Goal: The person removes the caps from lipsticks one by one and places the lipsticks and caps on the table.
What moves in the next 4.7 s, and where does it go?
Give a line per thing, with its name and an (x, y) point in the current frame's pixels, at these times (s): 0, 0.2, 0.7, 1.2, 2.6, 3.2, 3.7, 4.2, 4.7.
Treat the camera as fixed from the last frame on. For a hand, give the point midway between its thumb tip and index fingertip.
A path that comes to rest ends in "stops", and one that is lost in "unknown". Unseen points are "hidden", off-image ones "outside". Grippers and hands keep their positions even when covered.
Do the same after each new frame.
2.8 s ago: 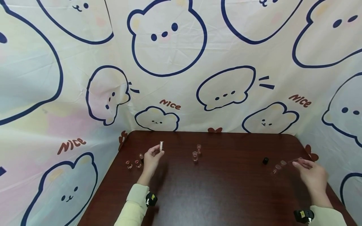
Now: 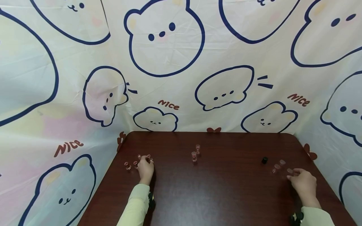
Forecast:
rose-gold lipstick tube: (195, 160) (195, 160) (195, 160) (195, 160) (194, 160) (196, 160) (198, 158) (200, 150) (204, 141)
clear lipstick cap: (194, 154) (194, 154) (194, 154) (194, 154) (194, 155) (196, 155) (199, 153) (205, 146) (211, 138)
left hand: (147, 159) (147, 160) (147, 160) (147, 160) (147, 160) (147, 160) (147, 160) (146, 155) (150, 148)
right hand: (288, 173) (289, 165) (257, 147) (219, 148) (189, 158) (191, 157) (195, 155) (199, 148) (205, 140)

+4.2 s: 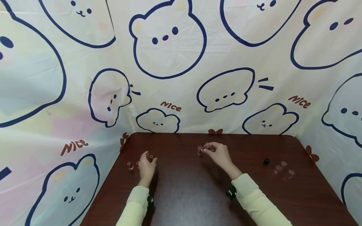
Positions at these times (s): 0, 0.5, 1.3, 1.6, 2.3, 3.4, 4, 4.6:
rose-gold lipstick tube: (201, 151) (205, 141) (209, 133) (209, 131) (209, 130) (204, 132) (203, 133) (192, 130)
clear lipstick cap: (206, 147) (213, 138) (217, 131) (218, 130) (218, 129) (213, 132) (213, 132) (229, 128)
left hand: (148, 155) (153, 149) (170, 140) (178, 137) (191, 135) (200, 133) (199, 134) (184, 131)
right hand: (201, 149) (207, 140) (215, 132) (216, 131) (215, 130) (210, 132) (209, 133) (223, 128)

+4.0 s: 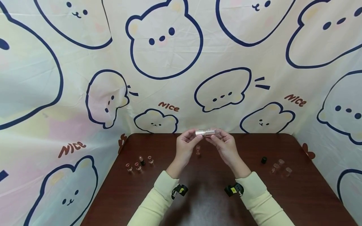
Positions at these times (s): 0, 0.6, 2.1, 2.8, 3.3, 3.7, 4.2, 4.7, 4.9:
rose-gold lipstick tube: (201, 132) (190, 130) (166, 141) (155, 146) (152, 150) (149, 155) (146, 161) (145, 165) (145, 166)
clear lipstick cap: (210, 132) (227, 128) (270, 138) (292, 149) (299, 157) (302, 163) (301, 169) (299, 172) (297, 172)
left hand: (197, 133) (182, 131) (161, 142) (152, 147) (149, 152) (147, 157) (143, 163) (143, 165) (143, 166)
right hand: (207, 132) (221, 127) (265, 139) (288, 150) (298, 159) (301, 166) (300, 171) (298, 175) (297, 175)

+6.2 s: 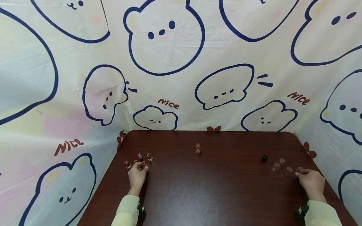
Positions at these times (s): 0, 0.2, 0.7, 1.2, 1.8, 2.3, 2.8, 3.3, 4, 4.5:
clear lipstick cap: (198, 146) (198, 146) (198, 146) (198, 146) (198, 146) (198, 146) (198, 146) (198, 146) (200, 145) (203, 140)
right hand: (297, 175) (297, 175) (306, 163) (282, 146) (232, 138) (205, 143) (195, 146) (193, 148) (194, 146) (196, 141)

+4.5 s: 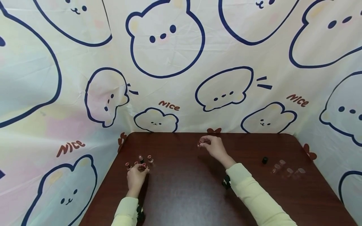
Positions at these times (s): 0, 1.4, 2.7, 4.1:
rose-gold lipstick tube: (200, 145) (214, 130) (211, 127) (206, 128)
clear lipstick cap: (203, 141) (222, 127) (220, 126) (215, 127)
left hand: (143, 168) (170, 142) (195, 132) (203, 128)
right hand: (196, 143) (221, 126) (220, 125) (214, 126)

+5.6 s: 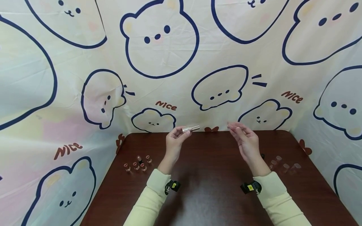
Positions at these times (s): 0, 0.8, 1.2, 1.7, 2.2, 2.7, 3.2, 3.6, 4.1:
rose-gold lipstick tube: (191, 129) (185, 132) (183, 135) (181, 140) (181, 144) (178, 147) (175, 150) (172, 153) (172, 156)
clear lipstick cap: (234, 125) (256, 135) (262, 139) (266, 148) (264, 154) (262, 158) (261, 162) (260, 165) (260, 166)
left hand: (185, 130) (181, 133) (180, 137) (177, 143) (177, 147) (175, 150) (172, 153) (170, 156) (171, 158)
right hand: (231, 124) (253, 134) (260, 139) (265, 147) (263, 153) (259, 157) (258, 161) (257, 164) (257, 165)

